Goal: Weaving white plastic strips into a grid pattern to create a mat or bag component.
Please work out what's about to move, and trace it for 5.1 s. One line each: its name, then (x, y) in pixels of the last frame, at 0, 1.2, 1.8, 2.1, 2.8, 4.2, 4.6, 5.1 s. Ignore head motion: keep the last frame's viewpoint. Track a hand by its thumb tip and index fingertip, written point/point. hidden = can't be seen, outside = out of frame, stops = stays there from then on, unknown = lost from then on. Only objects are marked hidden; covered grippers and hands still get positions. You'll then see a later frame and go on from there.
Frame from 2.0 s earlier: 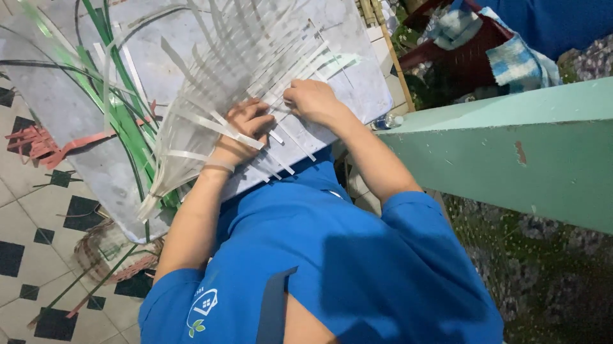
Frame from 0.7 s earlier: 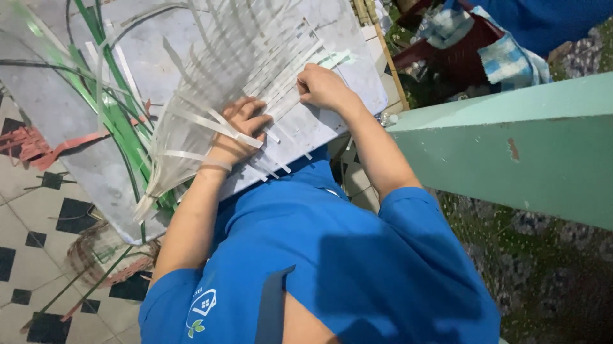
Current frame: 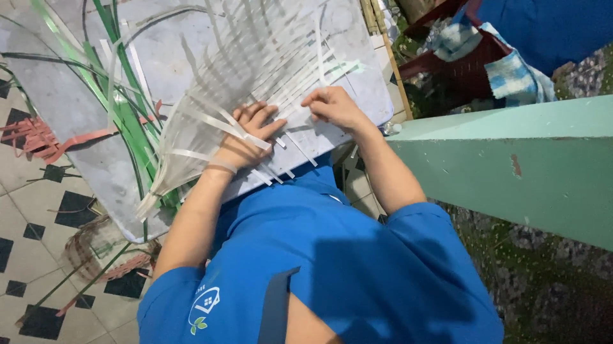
white plastic strip: (320, 62) (300, 136) (292, 132) (292, 127) (297, 125) (317, 102) (318, 84) (320, 90)
left hand: (269, 142)/(283, 123) (268, 137)/(288, 135) (268, 140)/(285, 137) (269, 143)/(284, 139) (269, 140)/(284, 140) (269, 143)/(284, 132) stops
right hand: (312, 108)/(302, 104) (307, 142)/(307, 134) (294, 129)/(299, 123) (295, 127)/(297, 124) (306, 136)/(300, 126) (315, 114)/(316, 103) (314, 112)/(318, 103) (309, 111)/(307, 104)

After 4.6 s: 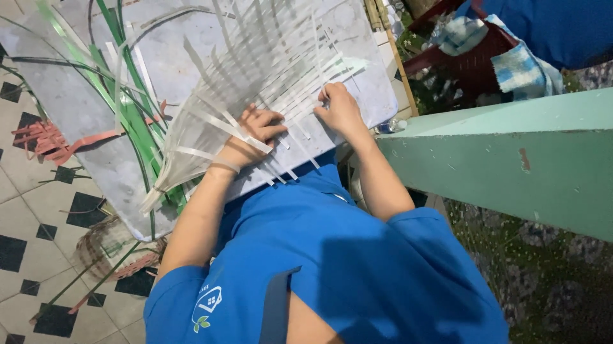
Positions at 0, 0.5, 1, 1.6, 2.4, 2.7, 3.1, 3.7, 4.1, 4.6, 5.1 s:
woven white plastic strip mat: (254, 78) (252, 78) (250, 74) (247, 75) (252, 75) (245, 74) (245, 75) (255, 76) (246, 80) stops
white plastic strip: (320, 81) (322, 87) (327, 82) (324, 74) (311, 69) (310, 65) (313, 64) (325, 98) (323, 91) (313, 86) (312, 83)
left hand: (272, 142)/(286, 130) (271, 141)/(286, 129) (276, 142)/(290, 117) (289, 145)/(299, 114) (287, 138)/(295, 120) (288, 137)/(295, 120) (290, 138)/(295, 119) (288, 143)/(296, 119) (279, 136)/(294, 115) (278, 141)/(290, 115) (273, 137)/(273, 107)
right hand: (316, 110)/(321, 100) (311, 108)/(309, 101) (315, 113)/(323, 102) (315, 106)/(323, 104) (326, 111)/(319, 73) (329, 106)/(315, 71) (318, 115)/(314, 86) (330, 121)/(325, 100) (321, 115)/(323, 97) (312, 111)/(313, 95) (311, 105)/(312, 91)

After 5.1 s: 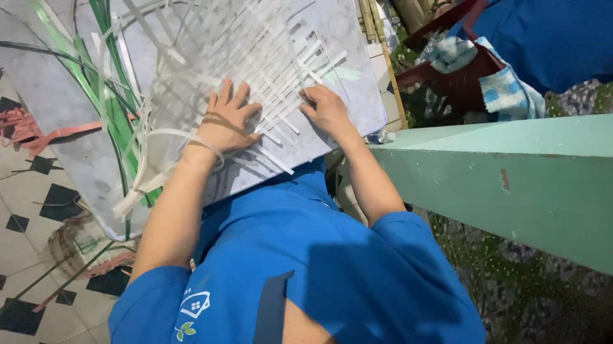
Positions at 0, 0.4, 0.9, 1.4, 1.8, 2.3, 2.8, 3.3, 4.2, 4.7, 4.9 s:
woven white plastic strip mat: (232, 76) (231, 76) (230, 74) (236, 89) (240, 87) (241, 86) (241, 84) (234, 85) (242, 85) stops
white plastic strip: (302, 86) (309, 77) (311, 80) (313, 92) (300, 122) (300, 111) hidden hidden (331, 90) (326, 88) (332, 86)
left hand: (258, 138)/(260, 107) (262, 135)/(258, 100) (261, 134)/(257, 98) (259, 150)/(262, 114) stops
right hand: (299, 108)/(301, 94) (295, 106)/(301, 92) (303, 101)/(306, 92) (303, 126)/(304, 123) (298, 127)/(302, 125) (302, 124)/(300, 116) (264, 0)/(270, 6) (246, 0)/outside (326, 106)/(329, 97) (317, 113)/(315, 101) (316, 115)/(315, 103)

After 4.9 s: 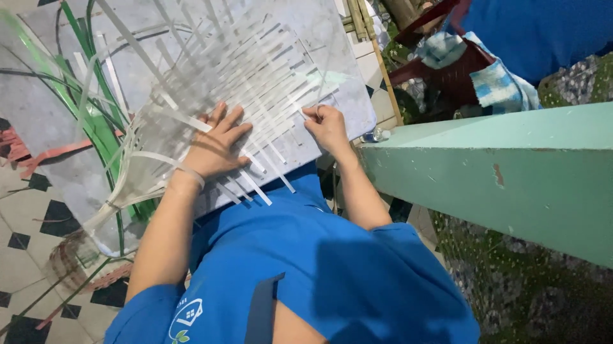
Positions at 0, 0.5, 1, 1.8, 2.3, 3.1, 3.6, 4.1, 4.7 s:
white plastic strip: (319, 94) (280, 41) (271, 30) (292, 76) (304, 101) (309, 91) (287, 60) (283, 51) (304, 113)
right hand: (305, 124)/(303, 112) (274, 57)/(267, 47) (264, 64)/(261, 50) (268, 69)/(266, 43) (304, 123)/(302, 106) (309, 124)/(306, 112) (290, 95)/(288, 82) (293, 97)/(285, 83) (306, 126)/(307, 116)

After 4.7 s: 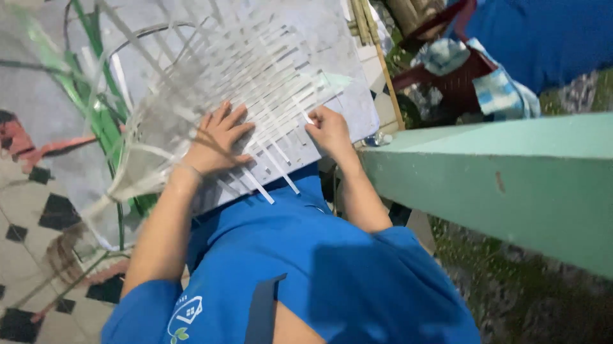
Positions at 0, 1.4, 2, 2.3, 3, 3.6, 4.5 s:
woven white plastic strip mat: (228, 99) (225, 122) (225, 129) (226, 127) (227, 124) (227, 121) (230, 115)
left hand: (253, 159)/(252, 126) (150, 228)/(137, 221) (147, 202)/(138, 207) (150, 200)/(146, 207) (147, 197)/(147, 201) (180, 191)/(170, 197) (164, 191)/(159, 196)
right hand: (308, 128)/(310, 118) (280, 128)/(276, 130) (275, 131)/(273, 126) (275, 125)/(272, 125) (269, 133)/(266, 122) (287, 109)/(275, 97) (257, 140)/(249, 132)

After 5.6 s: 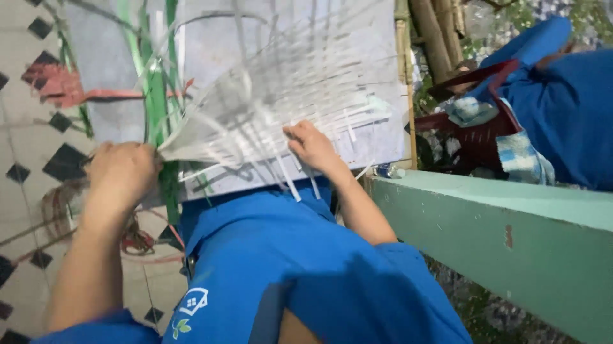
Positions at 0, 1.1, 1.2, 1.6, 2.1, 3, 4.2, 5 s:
left hand: (155, 161)/(146, 167) (178, 167)/(158, 148) (180, 168)/(155, 156) (174, 167)/(163, 161) (174, 173)/(149, 166) (166, 158)/(160, 165) (300, 161)/(304, 157) (285, 156)/(287, 149)
right hand: (290, 142)/(284, 128) (288, 148)/(286, 131) (287, 147)/(285, 131) (286, 148)/(285, 132) (288, 149)/(286, 132) (288, 149)/(286, 132) (299, 135)/(295, 122) (364, 121)/(359, 106)

